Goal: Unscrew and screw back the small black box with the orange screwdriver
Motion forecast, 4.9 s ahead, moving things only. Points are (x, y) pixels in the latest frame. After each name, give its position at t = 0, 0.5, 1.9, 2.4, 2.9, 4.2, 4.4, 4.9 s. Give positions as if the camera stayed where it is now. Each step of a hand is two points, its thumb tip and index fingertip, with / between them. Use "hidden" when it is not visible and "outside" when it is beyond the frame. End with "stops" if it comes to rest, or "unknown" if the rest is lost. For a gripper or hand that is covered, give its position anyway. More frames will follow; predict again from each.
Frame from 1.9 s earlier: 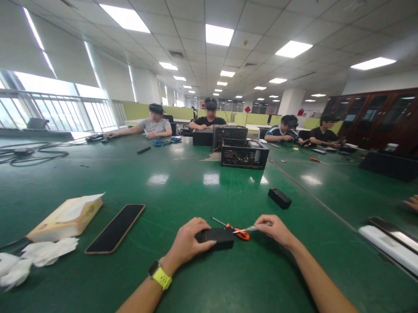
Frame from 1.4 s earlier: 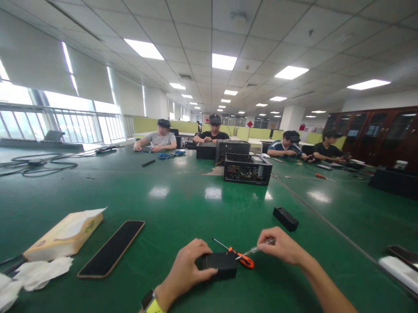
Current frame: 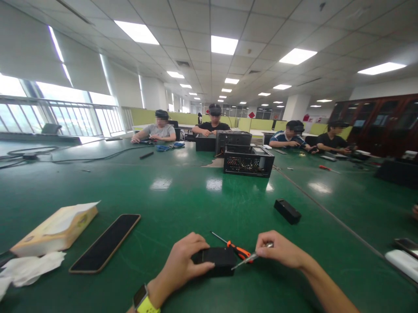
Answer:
small black box: (217, 261) (216, 261) (213, 260) (215, 259) (256, 219) (272, 218) stops
small black box: (287, 211) (287, 211) (287, 211) (287, 211) (287, 211) (256, 213) (212, 254) (212, 259)
clear-handled tester screwdriver: (252, 257) (252, 254) (255, 273) (253, 272) (252, 271) (252, 271) (250, 271) (245, 270)
left hand: (213, 263)/(211, 252) (213, 261)/(212, 251) (212, 264)/(210, 250) (216, 266)/(211, 253) (198, 238)/(201, 235) (206, 246)/(205, 234) (214, 266)/(210, 235) (213, 268)/(211, 251)
right hand: (256, 252)/(259, 257) (257, 249)/(262, 256) (261, 277)/(263, 275) (222, 276)/(222, 245) (257, 224)/(259, 221) (264, 221)/(265, 211) (226, 262)/(222, 245) (250, 268)/(251, 269)

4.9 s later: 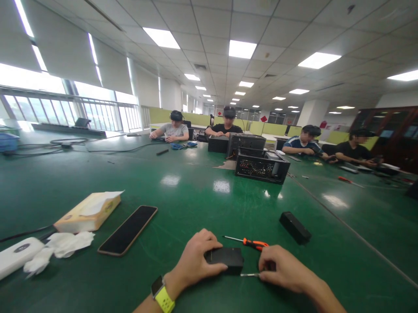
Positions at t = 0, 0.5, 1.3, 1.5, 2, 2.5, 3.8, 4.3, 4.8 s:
orange screwdriver: (249, 243) (254, 234) (261, 237) (258, 238) (233, 224) (237, 221) (240, 221) stops
right hand: (263, 274)/(264, 275) (266, 237)/(262, 236) (278, 229)/(273, 230) (277, 227)/(272, 228) (246, 222)/(234, 214) (253, 214)/(245, 209) stops

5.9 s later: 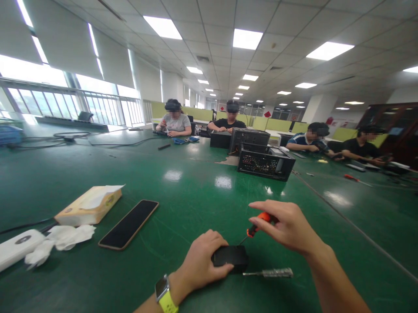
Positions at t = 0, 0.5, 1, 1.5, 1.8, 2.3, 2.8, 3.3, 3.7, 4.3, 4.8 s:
orange screwdriver: (253, 230) (251, 239) (243, 238) (239, 240) (245, 246) (245, 244) (242, 238) (251, 213) (252, 231) stops
right hand: (254, 220)/(249, 210) (252, 217)/(253, 222) (245, 220)/(245, 224) (246, 229)/(239, 223) (244, 236)/(241, 224) (248, 235)/(242, 224) (252, 232)/(242, 224) (260, 205)/(258, 205) (261, 234)/(258, 231) (280, 285)/(279, 278) (268, 271)/(271, 271)

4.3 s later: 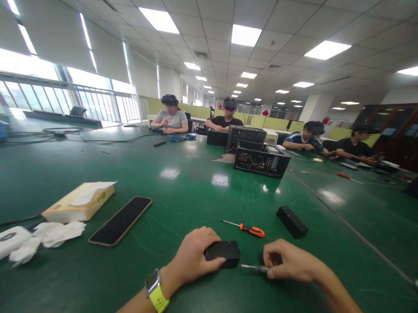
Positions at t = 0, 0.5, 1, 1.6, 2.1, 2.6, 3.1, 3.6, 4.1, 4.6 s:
clear-handled tester screwdriver: (261, 269) (256, 260) (252, 258) (253, 254) (250, 255) (247, 257) (244, 257) (243, 256) (239, 257) (229, 264)
left hand: (223, 260)/(223, 247) (223, 260)/(223, 247) (224, 260)/(223, 246) (224, 260)/(223, 246) (222, 259)/(222, 247) (222, 260)/(222, 247) (221, 260)/(220, 245) (221, 260)/(220, 245) (220, 259)/(222, 242) (219, 257)/(222, 237)
right hand: (270, 279)/(270, 273) (259, 266)/(262, 266) (257, 257)/(262, 265) (256, 258)/(258, 260) (245, 257)/(246, 259) (245, 254)/(251, 267) (241, 263)/(246, 269) (242, 257)/(246, 268) (242, 256)/(243, 262) (231, 272)/(237, 279)

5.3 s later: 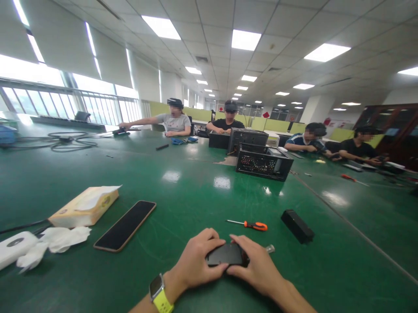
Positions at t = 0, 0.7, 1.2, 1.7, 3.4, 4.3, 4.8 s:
small black box: (297, 225) (297, 225) (297, 225) (297, 225) (297, 225) (298, 224) (241, 268)
small black box: (227, 256) (245, 244) (327, 227) (325, 228) hidden (324, 231) (324, 231)
left hand: (223, 265)/(229, 246) (227, 258)/(224, 227) (217, 239)/(219, 227) (217, 239)/(220, 229) (219, 245)/(222, 240) (220, 248)/(224, 242) (232, 282)/(231, 237)
right hand: (229, 274)/(229, 239) (247, 253)/(248, 240) (326, 227)/(340, 234) (328, 223)/(333, 223) unknown

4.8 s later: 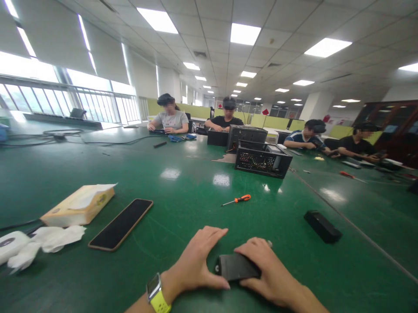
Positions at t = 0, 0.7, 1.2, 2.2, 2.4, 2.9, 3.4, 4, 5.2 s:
orange screwdriver: (237, 200) (237, 200) (233, 197) (253, 221) (252, 220) (251, 221) (257, 228) (256, 228) (251, 249)
left hand: (229, 280)/(229, 235) (223, 273)/(227, 253) (228, 270)/(229, 251) (231, 276)/(229, 253) (230, 277)/(228, 254) (230, 276)/(227, 253) (225, 271)/(226, 253) stops
right hand: (246, 285)/(237, 248) (258, 218)/(258, 219) (238, 197)/(239, 192) (257, 208)/(258, 192) (256, 209)/(257, 193) (253, 214)/(254, 199) (259, 215)/(257, 206) (260, 219)/(253, 211) (259, 240)/(252, 227)

